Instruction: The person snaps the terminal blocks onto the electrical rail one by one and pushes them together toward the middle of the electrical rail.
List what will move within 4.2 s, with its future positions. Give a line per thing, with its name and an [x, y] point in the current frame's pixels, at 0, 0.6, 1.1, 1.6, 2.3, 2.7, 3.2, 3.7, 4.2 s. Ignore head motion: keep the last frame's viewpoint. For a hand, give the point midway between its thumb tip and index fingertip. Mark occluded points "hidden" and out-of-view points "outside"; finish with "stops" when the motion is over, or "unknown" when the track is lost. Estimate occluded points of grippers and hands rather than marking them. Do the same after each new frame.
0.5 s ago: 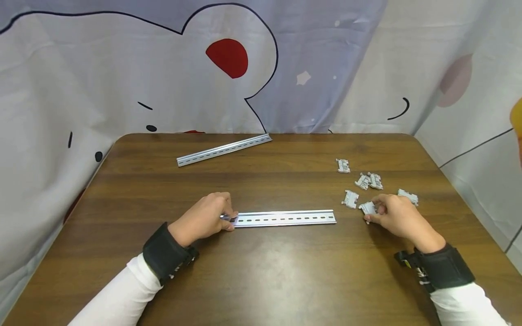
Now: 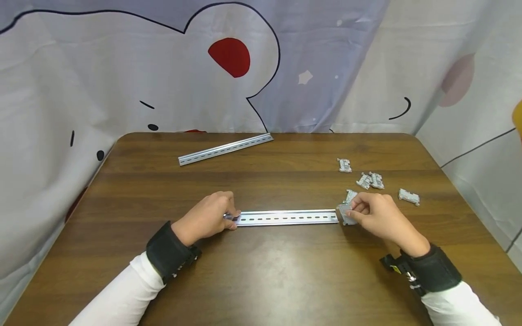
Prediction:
gray terminal block: [347, 214] [333, 213] [334, 214] [332, 214] [286, 213] [264, 214] stops
right hand: [345, 212] [333, 210] [331, 208] [330, 207] [283, 208] [263, 208] [262, 208] [330, 193] [354, 198]

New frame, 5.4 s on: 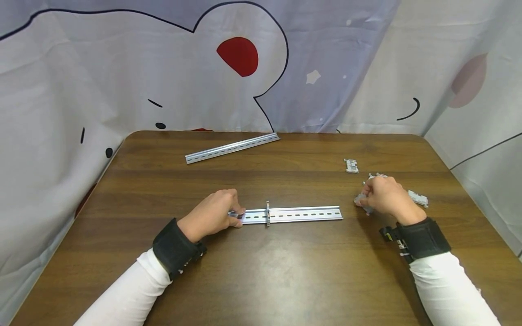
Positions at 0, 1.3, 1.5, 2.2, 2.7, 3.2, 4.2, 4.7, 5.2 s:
gray terminal block: [363, 203] [337, 211] [337, 211] [334, 211] [323, 211] [293, 212] [270, 212] stops
right hand: [356, 202] [339, 202] [338, 202] [333, 206] [320, 207] [292, 208] [268, 210] [281, 201] [334, 176]

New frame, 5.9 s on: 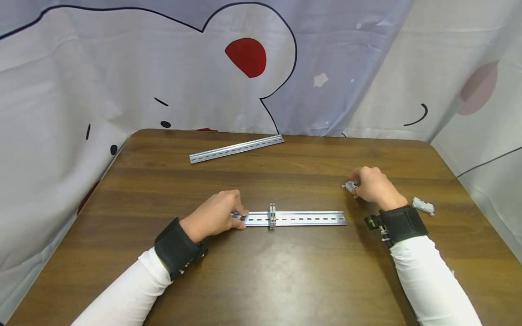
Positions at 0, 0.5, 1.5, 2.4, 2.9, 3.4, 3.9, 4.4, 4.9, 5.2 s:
gray terminal block: [351, 187] [351, 194] [346, 217] [342, 217] [327, 215] [293, 216] [279, 216] [275, 216] stops
left hand: [245, 219] [245, 220] [245, 219] [246, 220] [244, 219] [245, 219] [245, 219] [245, 220] [240, 223] [234, 217]
right hand: [346, 185] [345, 191] [340, 212] [334, 210] [323, 212] [291, 210] [276, 212] [272, 212] [308, 214] [327, 214]

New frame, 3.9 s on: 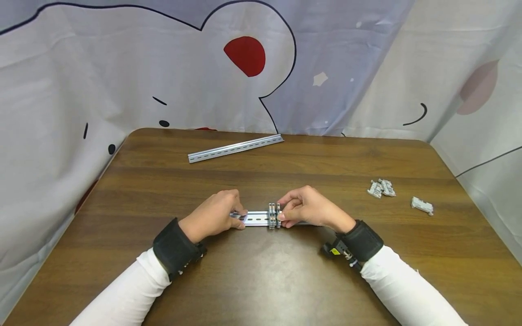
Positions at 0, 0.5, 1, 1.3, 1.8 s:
slotted silver metal rail: [288, 218] [287, 218] [280, 220] [282, 218] [267, 174]
left hand: [244, 219] [244, 220] [240, 223] [234, 217] [226, 176]
right hand: [275, 212] [271, 212] [308, 214] [326, 214] [306, 172]

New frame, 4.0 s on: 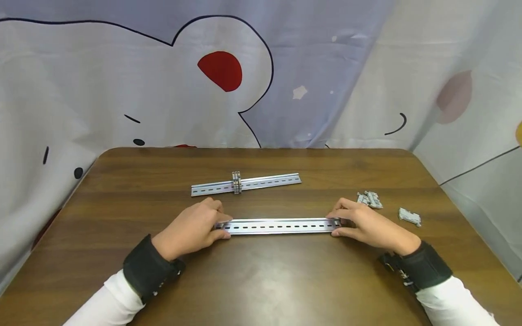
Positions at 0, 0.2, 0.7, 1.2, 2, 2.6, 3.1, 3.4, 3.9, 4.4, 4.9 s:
gray terminal block: [363, 199] [363, 199] [357, 206] [356, 210] [352, 207] [348, 223] [342, 222] [338, 220] [338, 221] [332, 222] [293, 224]
right hand: [323, 225] [326, 222] [349, 208] [350, 206] [345, 205] [343, 218] [338, 214] [336, 214] [331, 216] [327, 217] [291, 218]

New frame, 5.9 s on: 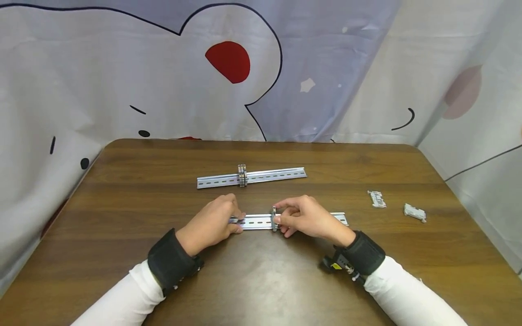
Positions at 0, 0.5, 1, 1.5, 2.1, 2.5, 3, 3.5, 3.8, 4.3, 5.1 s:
gray terminal block: [377, 199] [377, 199] [377, 199] [380, 200] [372, 203] [364, 219] [350, 220] [346, 220] stops
right hand: [271, 213] [296, 203] [352, 180] [374, 202] [366, 201] [358, 216] [342, 215] [344, 211] [343, 211] [340, 213] [339, 215]

